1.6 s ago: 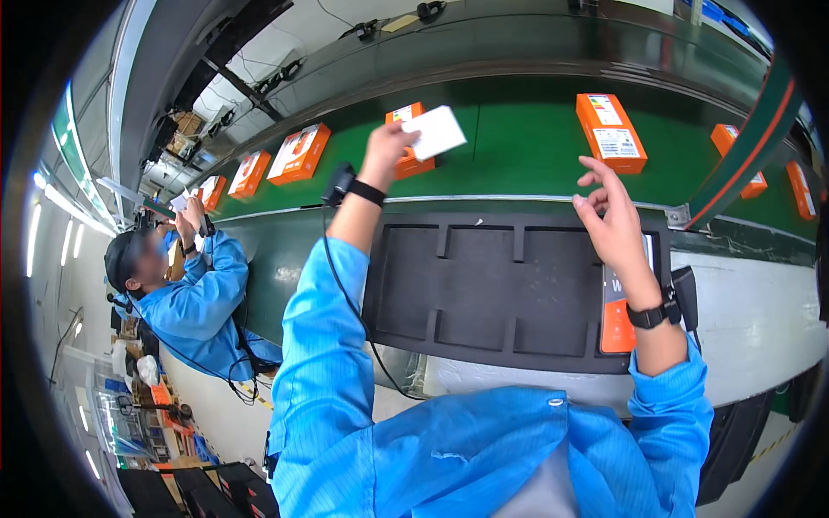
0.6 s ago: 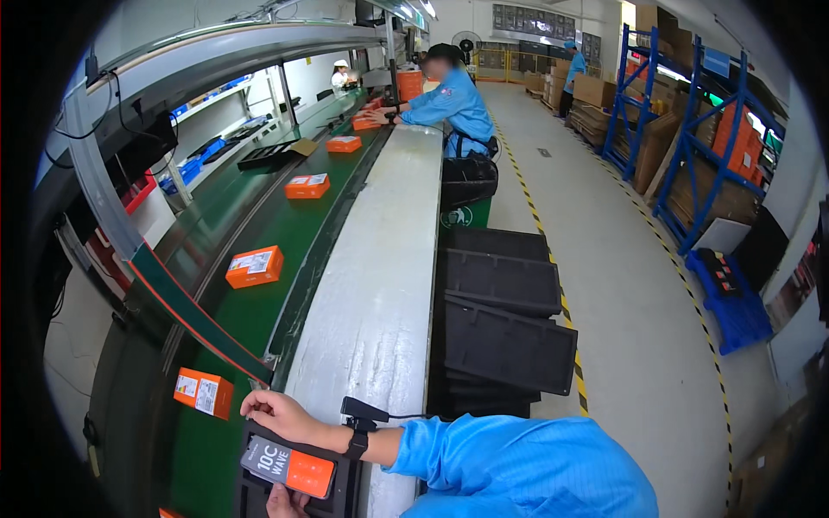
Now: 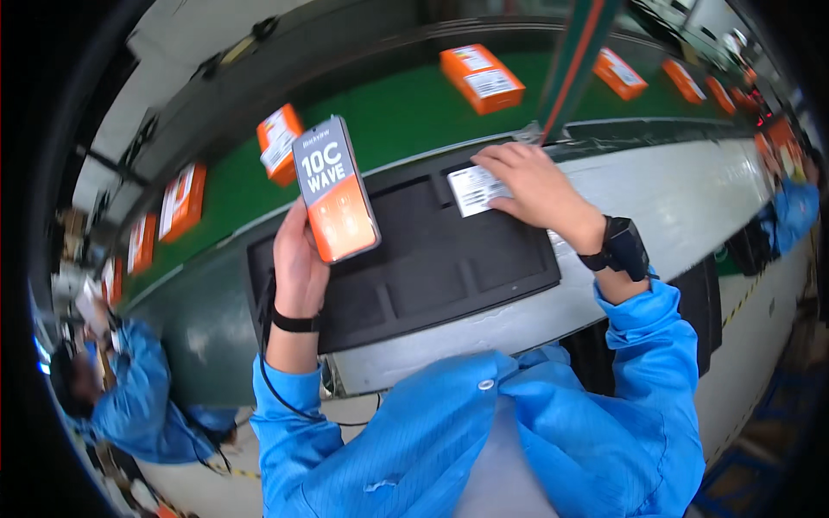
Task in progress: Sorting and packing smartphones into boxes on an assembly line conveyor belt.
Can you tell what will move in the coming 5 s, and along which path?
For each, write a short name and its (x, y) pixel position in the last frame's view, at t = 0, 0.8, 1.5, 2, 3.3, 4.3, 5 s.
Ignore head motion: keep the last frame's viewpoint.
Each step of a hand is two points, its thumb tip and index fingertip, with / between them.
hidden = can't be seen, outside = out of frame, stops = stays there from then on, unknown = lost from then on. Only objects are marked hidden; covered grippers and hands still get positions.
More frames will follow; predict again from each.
smartphone in printed film: (335, 189) (186, 263) (181, 200) (182, 203) hidden hidden hidden
white barcode label: (477, 189) (491, 204) (392, 242) (371, 245) (330, 243) (227, 197) (227, 197)
orange phone box: hidden (200, 194) (200, 194) (219, 178) (199, 197) (236, 185) (236, 185)
black foam tray: (404, 246) (404, 246) (404, 246) (404, 246) (404, 246) (404, 246) (351, 264)
left hand: (301, 202)/(322, 186) (177, 274)/(181, 263) (168, 196)/(170, 197) (231, 195)/(212, 183) (189, 209)/(186, 198) (220, 235)/(205, 224) (207, 258)/(206, 245)
right hand: (499, 198)/(484, 165) (489, 210)/(482, 181) (374, 236)/(382, 230) (355, 242)/(361, 237) (320, 247)/(321, 241) (222, 181)/(224, 163) (471, 261)/(491, 242)

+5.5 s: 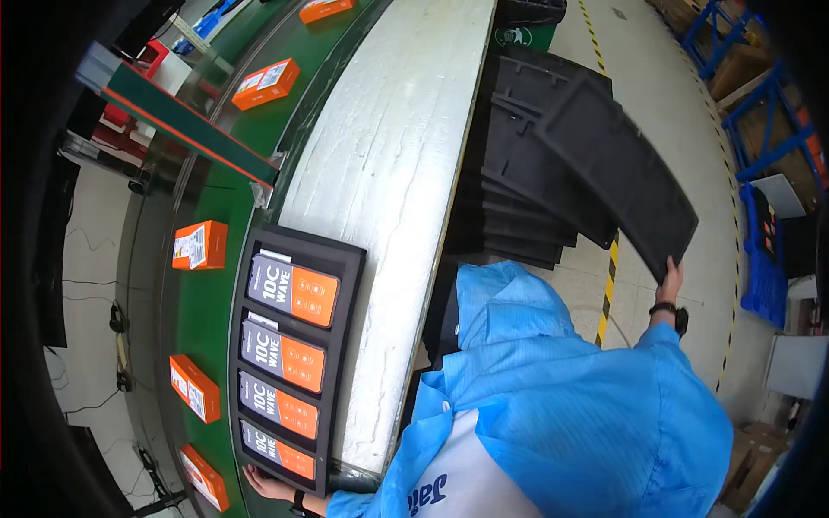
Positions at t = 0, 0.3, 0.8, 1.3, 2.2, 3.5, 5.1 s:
black foam tray: (619, 175) (560, 177) (545, 145) hidden hidden hidden hidden
smartphone in printed film: (277, 451) (277, 451) (277, 451) (271, 431) (282, 481) (201, 464) hidden
white barcode label: hidden hidden hidden hidden (262, 427) (278, 442) (279, 447)
orange phone box: hidden hidden hidden (194, 482) (194, 482) (194, 482) (176, 408)
left hand: (251, 475)/(243, 466) (251, 471)/(247, 465) (257, 474)/(251, 468) (288, 432)/(280, 448) (312, 501)/(300, 489) (213, 489)/(208, 478) (182, 414)/(170, 413)
right hand: (667, 252)/(670, 245) (620, 234)/(622, 227) (608, 197)/(604, 192) unknown

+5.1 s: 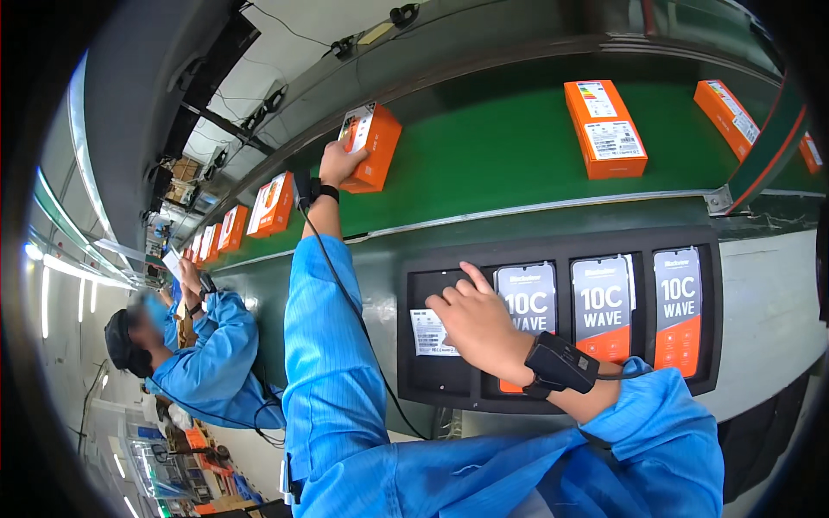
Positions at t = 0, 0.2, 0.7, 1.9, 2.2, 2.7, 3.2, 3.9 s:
smartphone in printed film: (526, 311) (526, 311) (526, 311) (526, 311) (526, 311) (537, 321) (397, 335) (305, 268)
white barcode label: (433, 333) (430, 334) (436, 338) (423, 164) stops
orange phone box: (369, 146) (375, 145) (389, 143) (427, 158) stops
white barcode label: hidden hidden hidden hidden hidden hidden (505, 281) (506, 315)
left hand: (361, 152)/(350, 135) (372, 143)/(360, 126) (384, 139)/(378, 131) (473, 302)/(464, 274) (499, 344)/(474, 308) (507, 341)/(498, 307) (382, 362)/(383, 338) (282, 287)/(288, 271)
right hand: (457, 322)/(445, 313) (456, 325)/(443, 313) (454, 314)/(449, 312) (503, 161)/(496, 149) (507, 164)/(496, 146) (528, 154)/(518, 150) (523, 301)/(523, 274) (534, 329)/(524, 289)

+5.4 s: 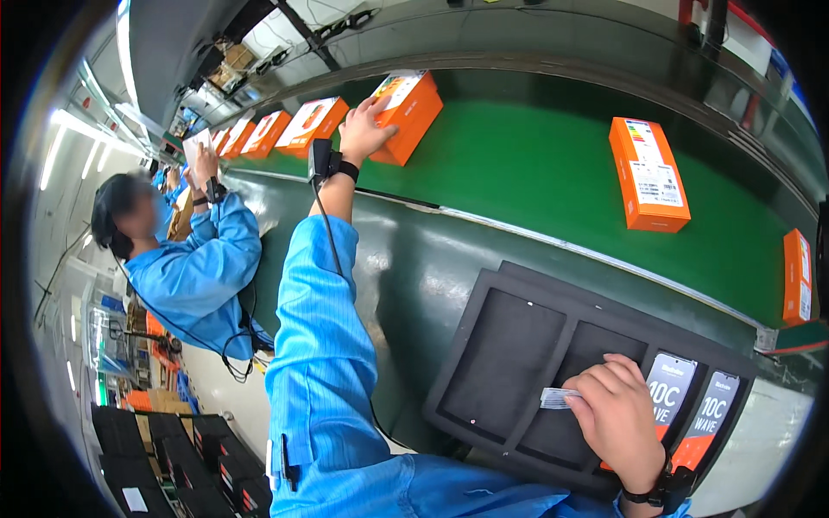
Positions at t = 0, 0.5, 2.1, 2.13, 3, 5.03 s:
black foam tray: (596, 386) (596, 386) (598, 360) (599, 363) (594, 351) (594, 351)
white barcode label: (560, 399) (565, 404) (520, 280) stops
orange phone box: (405, 117) (416, 121) (558, 257) stops
left hand: (397, 131)/(390, 97) (413, 149)/(403, 115) (428, 385)/(435, 346) (432, 387)/(435, 347) (461, 374)/(461, 345) (202, 312)/(190, 271)
right hand: (573, 398)/(576, 391) (572, 392)/(575, 383) (702, 448)/(716, 420) (702, 449)/(716, 419) (749, 417)/(751, 389) (752, 357)/(748, 352)

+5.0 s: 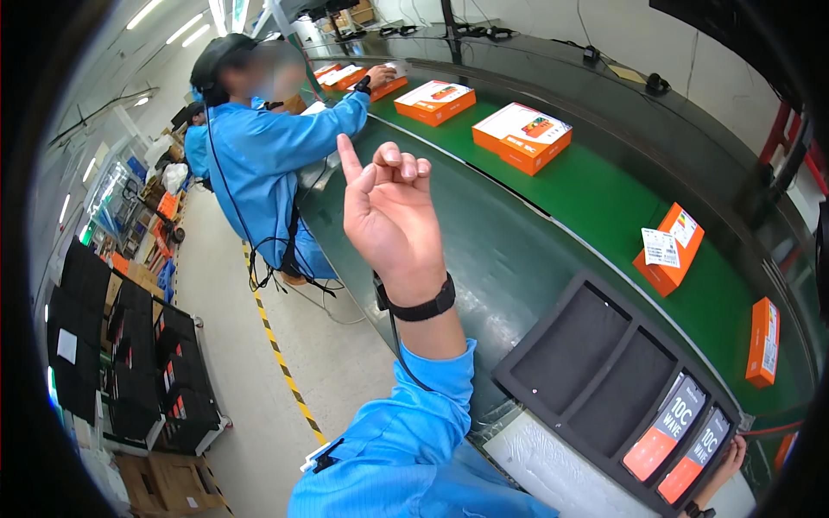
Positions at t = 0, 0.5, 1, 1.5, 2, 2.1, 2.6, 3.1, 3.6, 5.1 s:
black foam tray: (622, 395) (622, 395) (622, 395) (622, 395) (622, 395) (622, 395) (622, 395) (611, 367) (712, 326) (593, 390)
smartphone in printed film: (665, 427) (665, 427) (665, 427) (665, 427) (665, 427) (665, 427) (665, 427) (665, 427) (665, 427) (598, 239)
left hand: (371, 168)/(352, 131) (558, 196)/(542, 164) (470, 145)/(440, 141) (418, 138)/(377, 131) (387, 139)/(333, 125) (410, 135)/(372, 110) (609, 411)/(630, 370) (520, 303)/(512, 266) (550, 173)/(565, 145) (578, 221)/(594, 219)
right hand: (735, 442)/(733, 438) (733, 438)/(733, 434) (735, 439)/(734, 434) (734, 440)/(734, 435) (734, 446)/(734, 440) (734, 448)/(733, 440) (739, 452)/(742, 444) (689, 450)/(708, 429) unknown

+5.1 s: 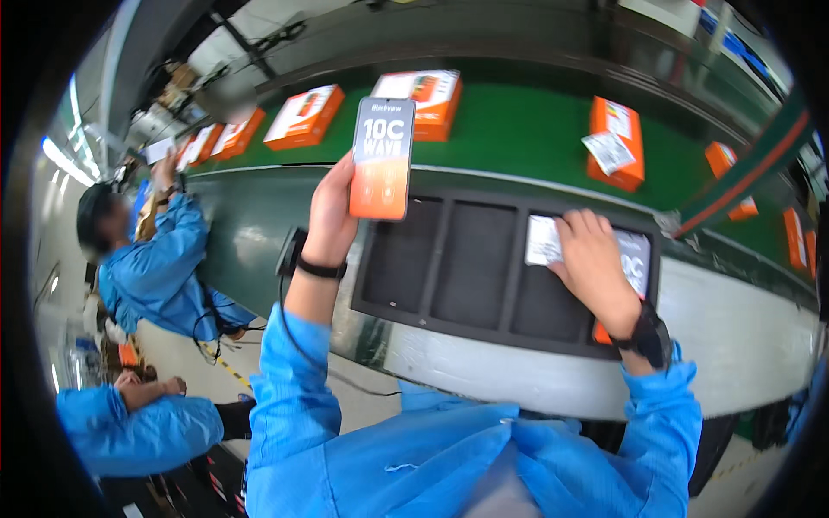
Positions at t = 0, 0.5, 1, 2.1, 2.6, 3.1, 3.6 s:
smartphone in printed film: (382, 158) (395, 101) (385, 101) hidden hidden hidden hidden
smartphone in printed film: (631, 275) (631, 275) (631, 275) (631, 275) (631, 275) (631, 275) (527, 277)
white barcode label: (607, 153) (607, 153) (607, 153) (607, 153) (604, 144) (599, 132) (646, 163)
white barcode label: (544, 241) (522, 248) (504, 252) (507, 240) (453, 106) (421, 112) (421, 112)
orange phone box: (434, 104) (434, 104) (431, 95) (415, 94) (425, 106) stops
left hand: (351, 158)/(371, 145) (371, 92)/(371, 96) (464, 121)/(437, 93) (417, 108)/(410, 85) (376, 99)/(377, 93) (419, 168)/(447, 160) (505, 250)/(525, 238)
right hand: (557, 261)/(561, 226) (534, 274)/(528, 233) (519, 280)/(512, 218) (520, 239)/(515, 217) (453, 95)/(454, 90) (567, 128)/(569, 105) (606, 307)/(612, 284)

